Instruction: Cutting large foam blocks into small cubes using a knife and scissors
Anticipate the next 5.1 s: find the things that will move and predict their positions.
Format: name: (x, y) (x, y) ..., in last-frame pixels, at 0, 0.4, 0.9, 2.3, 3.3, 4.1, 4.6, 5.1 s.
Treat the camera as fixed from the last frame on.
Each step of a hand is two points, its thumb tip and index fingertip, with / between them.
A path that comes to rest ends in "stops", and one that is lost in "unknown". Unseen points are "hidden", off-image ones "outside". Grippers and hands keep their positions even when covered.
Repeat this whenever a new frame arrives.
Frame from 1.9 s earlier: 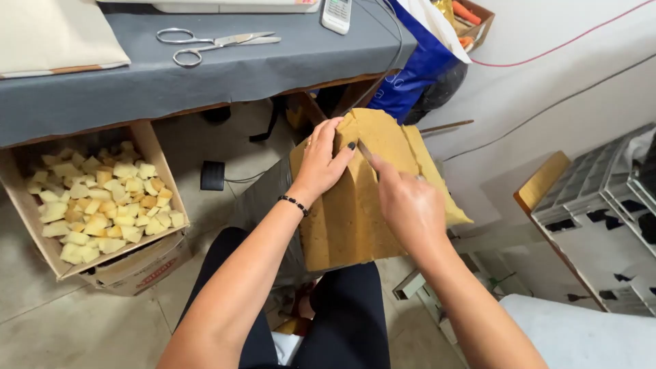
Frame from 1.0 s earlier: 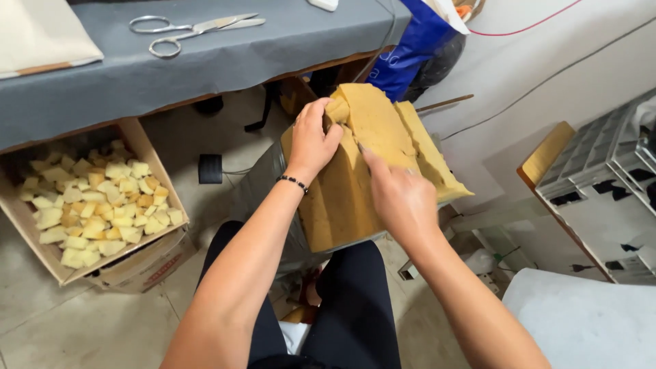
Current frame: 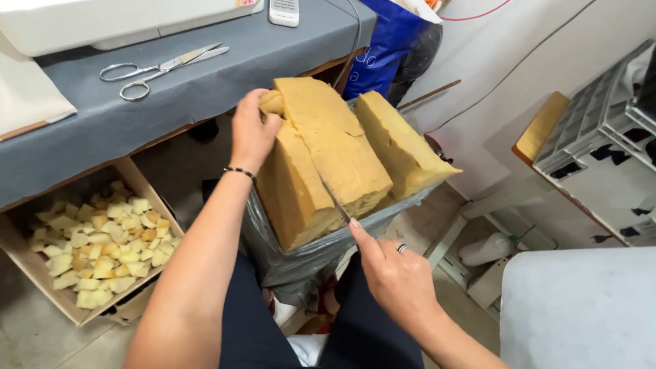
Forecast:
kitchen knife: (339, 205) (342, 203) (303, 143) (333, 200) (316, 110) (368, 160) (356, 211) (385, 226)
large yellow foam block: (320, 159) (321, 153) (303, 139) (321, 143) (328, 155) (359, 149) (342, 151) (336, 140)
left hand: (271, 117)/(271, 96) (331, 206)/(315, 165) (315, 184)/(304, 154) (309, 163)/(302, 159) (313, 153)/(294, 172) (347, 162)/(333, 178) (323, 156)/(316, 169) (314, 149)/(298, 161)
right hand: (372, 245)/(356, 224) (370, 244)/(361, 224) (322, 170)/(312, 155) (341, 228)/(334, 207) (338, 147)/(331, 134) (384, 192)/(373, 171) (366, 244)/(357, 216) (407, 272)/(407, 252)

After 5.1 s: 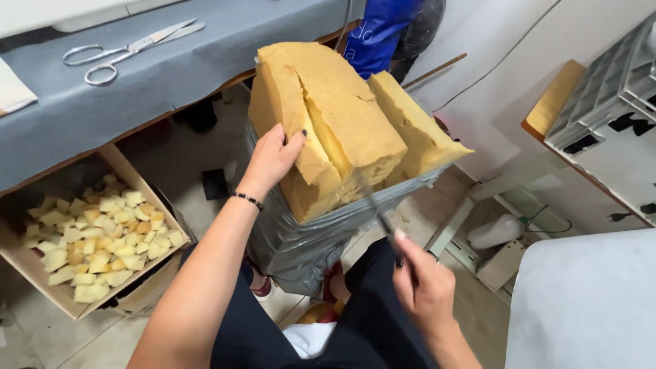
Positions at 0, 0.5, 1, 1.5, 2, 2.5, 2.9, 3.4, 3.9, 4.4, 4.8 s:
kitchen knife: (379, 213) (344, 73) (324, 80) (327, 117) (312, 102) (364, 171) (353, 239) (358, 221) (356, 216) (349, 136) (357, 207)
large yellow foam block: (326, 123) (341, 166) (329, 172) (367, 164) (365, 169) (367, 170) (353, 165) (359, 151) (351, 142) (362, 128) (355, 127)
left hand: (302, 134)/(287, 148) (335, 172)/(319, 146) (321, 117)/(276, 120) (324, 138)/(323, 147) (321, 139)/(325, 147) (327, 132)/(325, 143) (304, 118)/(298, 134) (302, 180)/(341, 161) (310, 161)/(321, 170) (342, 151)/(332, 160) (323, 143)/(320, 153)
right hand: (405, 261)/(403, 240) (356, 109)/(354, 80) (344, 126)/(342, 95) (355, 158)/(340, 132) (339, 124)/(325, 116) (384, 212)/(370, 182) (366, 280)/(360, 248) (377, 258)/(368, 227) (371, 265)/(368, 236) (363, 174)/(355, 147) (378, 255)/(366, 219)

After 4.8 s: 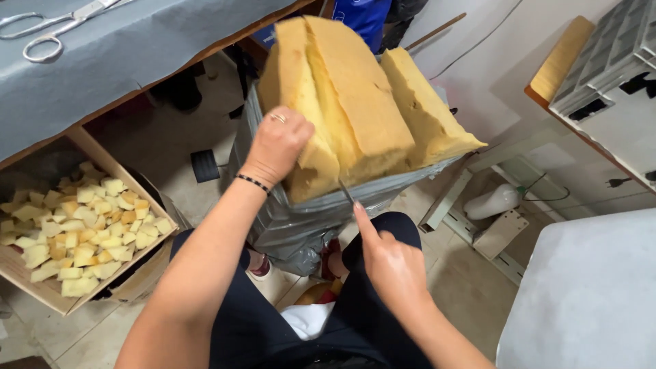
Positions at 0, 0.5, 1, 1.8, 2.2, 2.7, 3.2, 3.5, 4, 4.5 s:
kitchen knife: (347, 193) (337, 129) (335, 175) (331, 102) (322, 112) (340, 183) (388, 98) (365, 29) (373, 53) (379, 54)
large yellow foam block: (343, 103) (349, 91) (347, 100) (350, 91) (341, 90) (352, 109) (347, 105) (369, 114) (381, 144) (406, 174)
left hand: (308, 122)/(305, 133) (303, 179)/(316, 138) (313, 154)/(315, 140) (320, 141)/(318, 138) (310, 134)/(310, 134) (307, 157)/(310, 148) (333, 112)/(301, 89) (325, 104)/(286, 80) (318, 112)/(305, 121) (368, 157)/(360, 182)
right hand: (372, 243)/(358, 206) (352, 185)/(345, 147) (344, 227)/(340, 189) (339, 145)/(334, 112) (335, 159)/(327, 126) (347, 235)/(345, 198) (393, 146)/(393, 123) (330, 93)/(364, 63) (333, 91)/(361, 70) (365, 91)/(397, 89)

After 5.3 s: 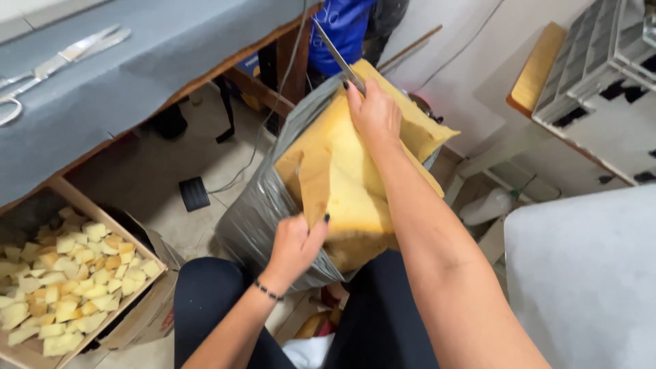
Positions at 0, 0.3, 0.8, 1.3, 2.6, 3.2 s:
kitchen knife: (343, 64) (348, 57) (324, 38) (336, 86) (373, 99) (333, 129)
large yellow foam block: (354, 149) (352, 143) (354, 129) (332, 108) (340, 153) (316, 166)
thin yellow foam slice: (343, 205) (341, 216) (312, 182) (281, 141) (259, 240) (252, 257)
left hand: (324, 221)/(314, 241) (317, 252)/(307, 272) (279, 187)/(277, 200) (342, 226)/(351, 200) (244, 324)/(254, 323) (270, 180)/(232, 133)
right hand: (348, 87)/(365, 98) (355, 81)/(369, 96) (316, 104)/(354, 66) (341, 131)/(369, 112) (367, 130)/(397, 121) (333, 171)/(372, 150)

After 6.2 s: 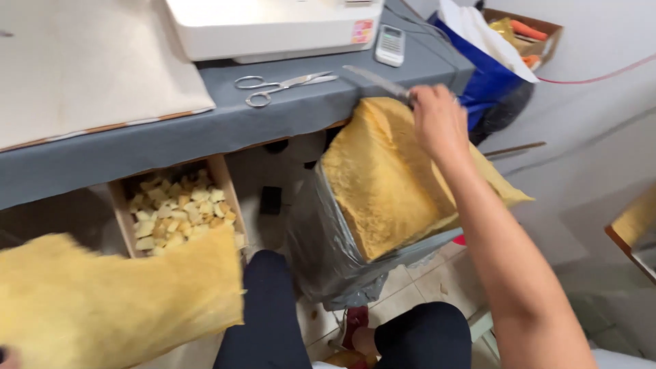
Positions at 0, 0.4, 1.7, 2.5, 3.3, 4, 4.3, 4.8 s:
kitchen knife: (387, 86) (310, 58) (354, 76) stops
metal scissors: (284, 85) (284, 85) (297, 337) (285, 358) (314, 312) (314, 331) (306, 333) (297, 320)
thin yellow foam slice: hidden hidden (139, 310) (103, 296) (94, 283) (187, 266) (190, 268) (184, 265)
right hand: (416, 106)/(410, 98) (338, 61)/(329, 46) (320, 339)/(324, 320) outside/(299, 341) (307, 351)/(304, 337) outside/(305, 329) outside/(304, 334) (298, 364)/(318, 340)

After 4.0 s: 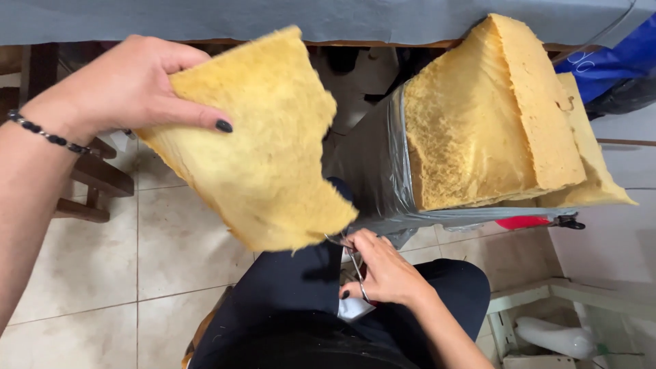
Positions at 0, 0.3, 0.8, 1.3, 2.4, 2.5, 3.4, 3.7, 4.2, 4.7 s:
metal scissors: (351, 254) (343, 253) (337, 239) (310, 221) (279, 186) (279, 185) (274, 164) (276, 159) (266, 154) (255, 153)
thin yellow foam slice: (256, 149) (260, 151) (253, 147) (249, 166) (227, 153) (225, 153) (225, 154) (231, 179) (231, 167) (221, 158)
left hand: (229, 129)/(212, 113) (232, 132)/(233, 112) (220, 132)/(225, 108) (217, 150)/(224, 123) (199, 139)/(194, 105) (195, 135)/(193, 84) (219, 112)/(235, 36) (232, 134)/(248, 39) (229, 134)/(261, 91) (205, 151)/(245, 95)
right hand: (340, 298)/(344, 250) (334, 300)/(342, 254) (330, 278)/(355, 264) (306, 275)/(329, 239) (267, 233)/(291, 214) (267, 229)/(292, 213) (270, 213)/(290, 192) (262, 218)/(289, 183) (266, 206)/(291, 183) (268, 211)/(299, 187)

